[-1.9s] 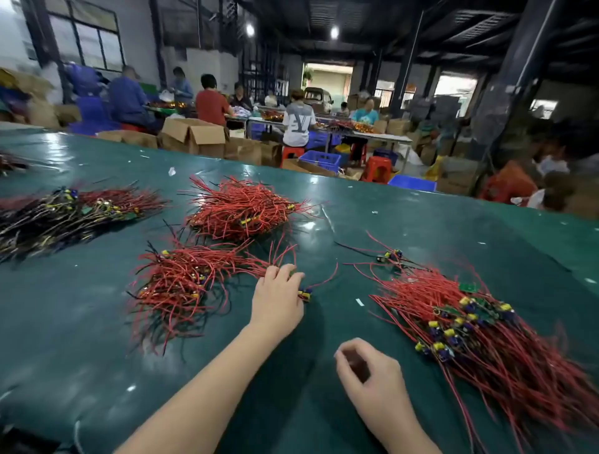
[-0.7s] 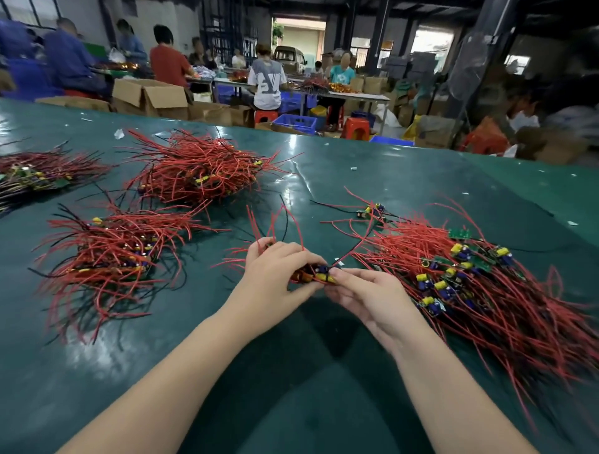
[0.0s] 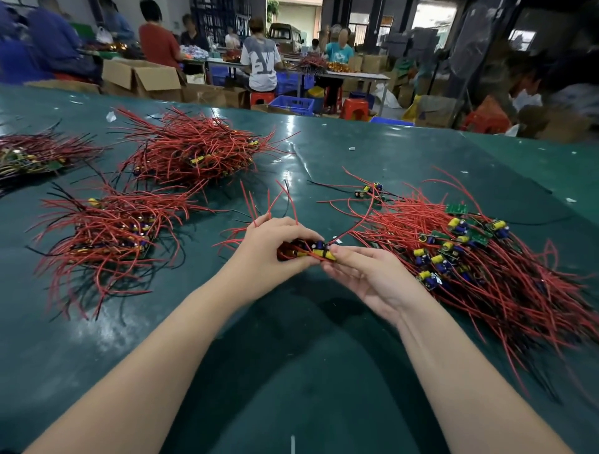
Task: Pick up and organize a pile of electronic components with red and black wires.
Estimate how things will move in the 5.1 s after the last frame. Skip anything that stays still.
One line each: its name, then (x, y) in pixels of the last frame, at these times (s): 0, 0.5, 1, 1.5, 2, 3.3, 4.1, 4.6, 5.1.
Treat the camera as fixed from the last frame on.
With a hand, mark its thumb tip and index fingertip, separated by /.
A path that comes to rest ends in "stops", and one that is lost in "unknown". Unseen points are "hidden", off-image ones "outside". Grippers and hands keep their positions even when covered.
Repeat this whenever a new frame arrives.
small bunch of wired circuit boards: (299, 249) (255, 230) (225, 250) stops
small circuit board with red and black wires: (328, 253) (349, 233) (352, 225) (331, 241) (320, 242) (326, 239) (316, 244) (324, 244) (327, 246)
left hand: (320, 255)/(322, 237) (263, 231)/(262, 213) (316, 229)/(299, 207) (319, 243)/(323, 239) (306, 234)/(311, 233) (300, 222)/(307, 224) (304, 229)/(308, 226) (294, 225)/(301, 226) (286, 221)/(299, 228)
right hand: (331, 249)/(323, 252) (349, 231)/(345, 230) (344, 229)/(350, 222) (320, 244)/(336, 237) (327, 239)/(327, 233) (329, 234)/(325, 235) (317, 252)/(311, 240) (315, 253)/(318, 240) (318, 252)/(321, 242)

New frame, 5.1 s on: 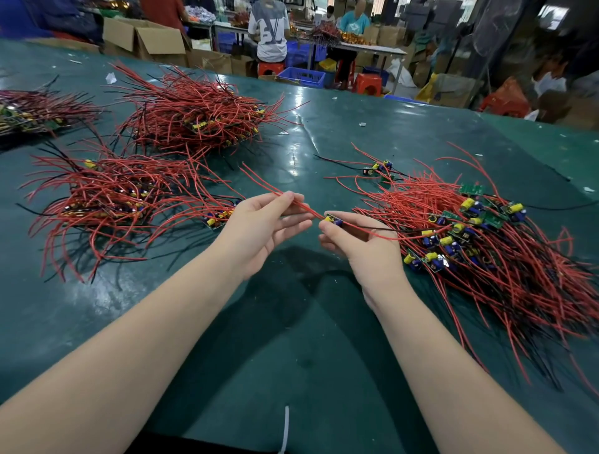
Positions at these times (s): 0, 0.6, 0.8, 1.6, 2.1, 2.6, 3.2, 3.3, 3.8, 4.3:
small circuit board with red and black wires: (332, 221) (329, 219) (321, 222) (325, 220) (337, 221) (339, 222) (329, 213) (326, 209) (323, 212) (322, 214)
left hand: (290, 193)/(304, 200) (292, 198)/(299, 191) (292, 200)/(298, 192) (266, 174)/(278, 174) (251, 169)/(267, 167) (269, 173)/(285, 176) (296, 195)/(305, 191) (293, 194)/(302, 189) (321, 218)/(323, 211) (323, 214)/(321, 212)
right hand: (322, 227)/(326, 216) (330, 221)/(326, 215) (322, 225)/(316, 221) (327, 223)/(320, 219) (334, 220)/(334, 216) (336, 217)/(332, 215) (336, 214)/(330, 208) (344, 212)/(338, 205) (338, 212)/(338, 209) (337, 218)/(338, 219)

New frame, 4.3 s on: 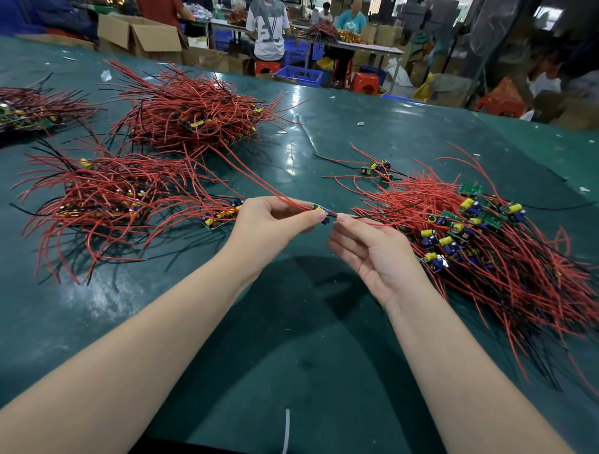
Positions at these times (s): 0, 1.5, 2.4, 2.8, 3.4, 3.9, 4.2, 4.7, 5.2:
small circuit board with red and black wires: (322, 213) (322, 214) (313, 197) (299, 185) (297, 194) (295, 195) (300, 188) (321, 203) (307, 196)
left hand: (322, 214)/(321, 211) (320, 217)/(323, 213) (306, 194)/(317, 196) (292, 184)/(300, 185) (291, 191)/(298, 191) (291, 191)/(298, 196) (295, 185)/(305, 186) (311, 202)/(320, 200) (299, 193)/(308, 193)
right hand: (337, 217)/(338, 219) (337, 228)/(340, 230) (363, 203)/(370, 198) (373, 196)/(367, 194) (378, 205)/(381, 200) (381, 208)/(379, 207) (380, 202)/(379, 200) (349, 206)/(347, 202) (366, 206)/(367, 203)

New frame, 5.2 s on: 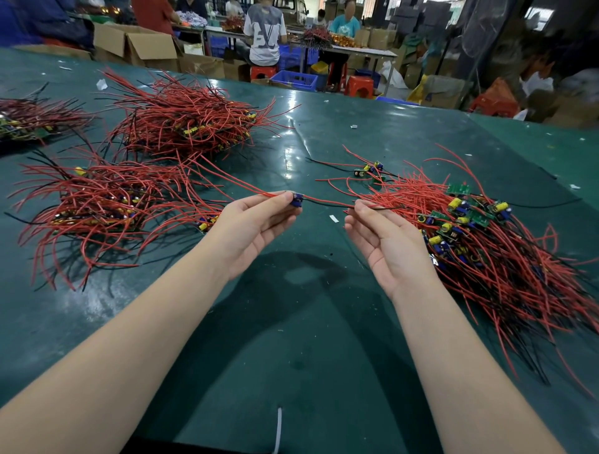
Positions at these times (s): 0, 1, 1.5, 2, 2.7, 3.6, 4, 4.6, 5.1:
small bunch of wired circuit boards: (207, 223) (207, 223) (207, 223) (207, 223) (207, 223) (207, 223) (207, 223) (207, 223) (228, 206)
small circuit board with red and black wires: (296, 199) (296, 198) (296, 200) (298, 203) (311, 210) (315, 205) (421, 187) (447, 192) (467, 197)
left hand: (289, 197)/(297, 197) (288, 196)/(295, 196) (288, 199)/(296, 199) (291, 201)/(299, 201) (301, 204)/(316, 209) (308, 199)/(322, 204) (308, 203)/(332, 207) (289, 192)/(315, 199) (228, 206)/(229, 195)
right hand: (354, 208)/(355, 205) (365, 197)/(362, 194) (379, 194)/(371, 192) (388, 191)/(373, 190) (367, 201)/(335, 201) (343, 192)/(318, 217) (427, 163)/(413, 194) (479, 182)/(448, 165) (423, 211)/(399, 205)

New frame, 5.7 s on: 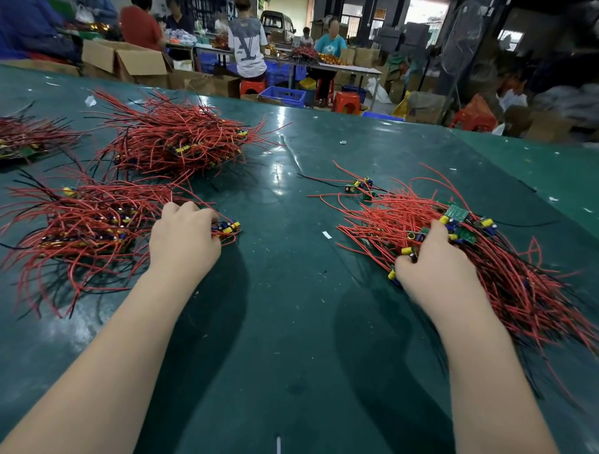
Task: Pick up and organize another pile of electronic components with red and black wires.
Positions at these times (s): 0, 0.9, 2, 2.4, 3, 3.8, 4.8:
small bunch of wired circuit boards: (223, 228) (253, 223) (300, 246) (301, 245) (301, 238) hidden (206, 250)
small circuit board with red and black wires: hidden hidden (330, 240) (334, 240) (334, 236) (351, 228) (313, 244)
left hand: (210, 230)/(211, 212) (258, 227)/(260, 212) (315, 252)/(317, 230) (316, 248)/(318, 229) (318, 245)/(313, 190) (269, 217)/(273, 205) (298, 234)/(298, 234)
right hand: (407, 251)/(432, 218) (438, 236)/(431, 231) (331, 237)/(326, 240) (337, 238)/(329, 240) (339, 232)/(327, 235) (349, 226)/(346, 223) (305, 250)/(320, 241)

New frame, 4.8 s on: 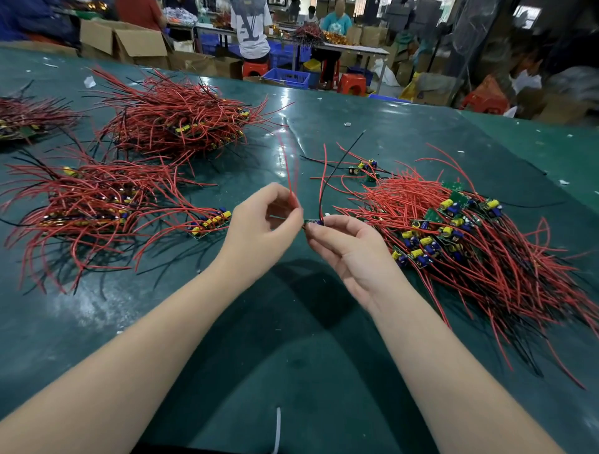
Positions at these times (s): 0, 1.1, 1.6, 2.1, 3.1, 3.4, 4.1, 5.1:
small circuit board with red and black wires: (314, 223) (313, 221) (314, 219) (315, 211) (302, 223) (310, 214) (308, 214) (314, 213)
left hand: (299, 212)/(299, 213) (301, 215)/(299, 202) (300, 208)/(300, 204) (296, 197)/(299, 192) (288, 199)/(296, 199) (286, 196)/(290, 193) (293, 201)/(290, 191) (281, 194)/(284, 188)
right hand: (306, 229)/(321, 220) (307, 231)/(313, 216) (313, 222)/(314, 215) (320, 213)/(309, 208) (303, 234)/(303, 217) (309, 222)/(314, 207) (311, 219)/(313, 208) (314, 219)/(316, 211)

